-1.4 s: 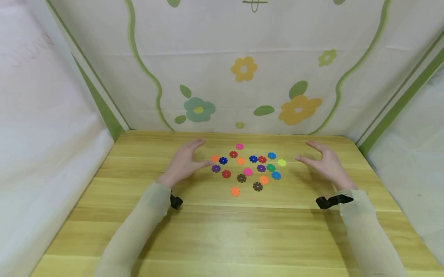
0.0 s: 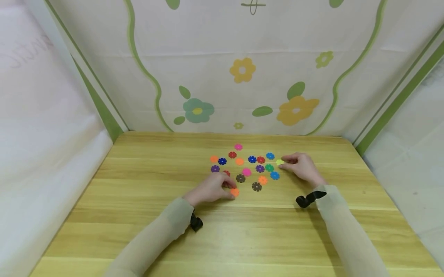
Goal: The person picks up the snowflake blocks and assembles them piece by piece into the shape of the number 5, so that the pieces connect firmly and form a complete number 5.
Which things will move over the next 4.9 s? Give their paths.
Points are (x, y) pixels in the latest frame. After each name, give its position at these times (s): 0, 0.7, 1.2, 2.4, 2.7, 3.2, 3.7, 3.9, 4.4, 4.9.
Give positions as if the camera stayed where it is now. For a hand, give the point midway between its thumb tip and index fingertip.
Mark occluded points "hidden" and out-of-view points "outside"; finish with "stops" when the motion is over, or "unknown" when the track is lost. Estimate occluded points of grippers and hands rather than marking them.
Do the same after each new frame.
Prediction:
yellow snowflake block: (280, 162) (280, 161) (272, 158) (251, 166) (249, 167) (247, 166) (253, 164) stops
orange snowflake block: (234, 192) (234, 185) (232, 172) (240, 165) (240, 166) (241, 167) (246, 163) stops
left hand: (236, 194) (235, 188) (232, 175) (240, 168) (241, 169) (240, 170) (231, 167) (228, 174) (229, 176) (229, 170)
right hand: (282, 162) (282, 161) (275, 156) (254, 165) (251, 165) (249, 166) (254, 163) stops

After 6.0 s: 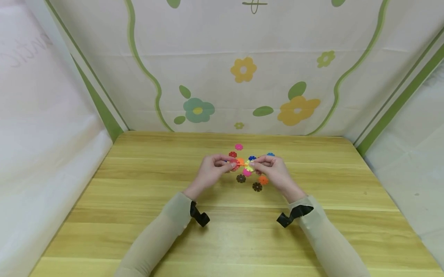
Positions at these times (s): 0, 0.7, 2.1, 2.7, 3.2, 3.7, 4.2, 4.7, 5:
yellow snowflake block: (249, 165) (251, 162) (258, 162) (258, 162) (258, 162) (256, 165) (256, 166) (258, 169) (258, 170)
orange snowflake block: (243, 164) (243, 162) (250, 160) (250, 162) (250, 161) (248, 163) (248, 166) (250, 169) (250, 170)
purple snowflake block: hidden hidden (216, 171) (216, 173) (221, 163) (228, 163) (232, 165) (234, 167) (235, 169)
left hand: (235, 164) (236, 162) (217, 168) (219, 174) (221, 165) (227, 165) (230, 168) (232, 170) (233, 172)
right hand: (252, 165) (248, 163) (253, 162) (252, 163) (253, 163) (251, 165) (247, 166) (242, 169) (242, 171)

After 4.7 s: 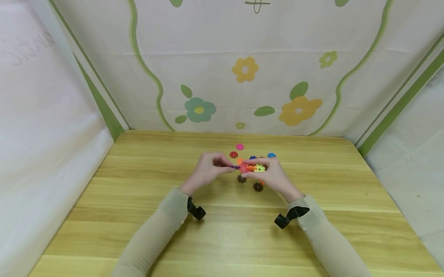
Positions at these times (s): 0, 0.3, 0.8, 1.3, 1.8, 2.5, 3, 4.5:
yellow snowflake block: (259, 168) (259, 170) (264, 166) (270, 164) (271, 164) (270, 164) (270, 165) (268, 167)
orange snowflake block: (251, 168) (251, 170) (256, 166) (262, 163) (262, 164) stops
red snowflake block: (243, 168) (243, 169) (248, 165) (254, 163) (254, 163) (254, 163) (254, 163) (252, 165)
purple snowflake block: (235, 167) (236, 169) (239, 164) (246, 162) (246, 161) (246, 162) (246, 162) (244, 165)
orange snowflake block: (216, 159) (216, 159) (216, 159) (216, 159) (215, 159) (213, 160) (211, 162) (235, 165)
left hand: (234, 169) (234, 171) (229, 160) (218, 154) (215, 160) (217, 161) (213, 163) (235, 163)
right hand: (244, 169) (243, 171) (247, 166) (254, 164) stops

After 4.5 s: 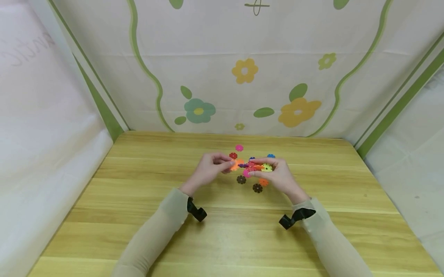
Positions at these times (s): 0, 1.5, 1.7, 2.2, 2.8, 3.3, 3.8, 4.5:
purple snowflake block: (243, 165) (243, 164) (246, 162) (248, 159) stops
orange snowflake block: (234, 165) (236, 163) (237, 161) (241, 159) stops
dark blue snowflake block: (223, 162) (223, 162) (223, 162) (223, 162) (224, 162) (222, 160) (228, 160) (232, 161)
left hand: (234, 164) (235, 160) (232, 155) (225, 158) (224, 163) (223, 161) (228, 163) (233, 164)

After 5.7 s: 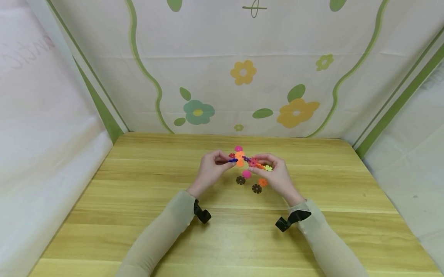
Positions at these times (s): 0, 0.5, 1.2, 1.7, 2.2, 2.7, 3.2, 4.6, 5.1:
yellow snowflake block: (268, 168) (259, 182) (250, 196) (250, 198) (249, 199) (244, 196) (250, 194) stops
orange snowflake block: (261, 166) (257, 174) (250, 186) (250, 188) (249, 190) (245, 189) (251, 186) stops
red snowflake block: (253, 162) (253, 168) (250, 178) (250, 182) (249, 183) (246, 181) (252, 179) stops
purple snowflake block: (246, 159) (248, 162) (249, 171) (248, 174) (248, 174) (247, 174) (253, 171) stops
orange snowflake block: (240, 157) (243, 157) (245, 164) (246, 165) (246, 166) (247, 165) (254, 162) stops
dark blue snowflake block: (233, 160) (234, 160) (238, 165) (238, 167) (239, 166) (239, 166) (246, 162) stops

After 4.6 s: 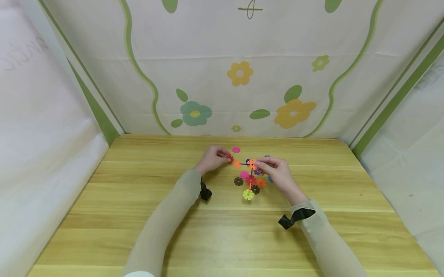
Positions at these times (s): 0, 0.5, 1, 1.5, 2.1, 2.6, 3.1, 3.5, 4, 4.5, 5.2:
red snowflake block: (230, 158) (234, 163) (234, 165) (235, 166) (237, 166) (235, 164) (236, 166) (237, 165) (243, 162) stops
left hand: (231, 159) (232, 162) (232, 164) (233, 165) (235, 165) (234, 163) (234, 165) (236, 163) (239, 162) (239, 166) (232, 165)
right hand: (256, 162) (256, 163) (254, 164) (253, 165) (253, 164) (250, 164) (247, 169) (248, 169) (254, 168) stops

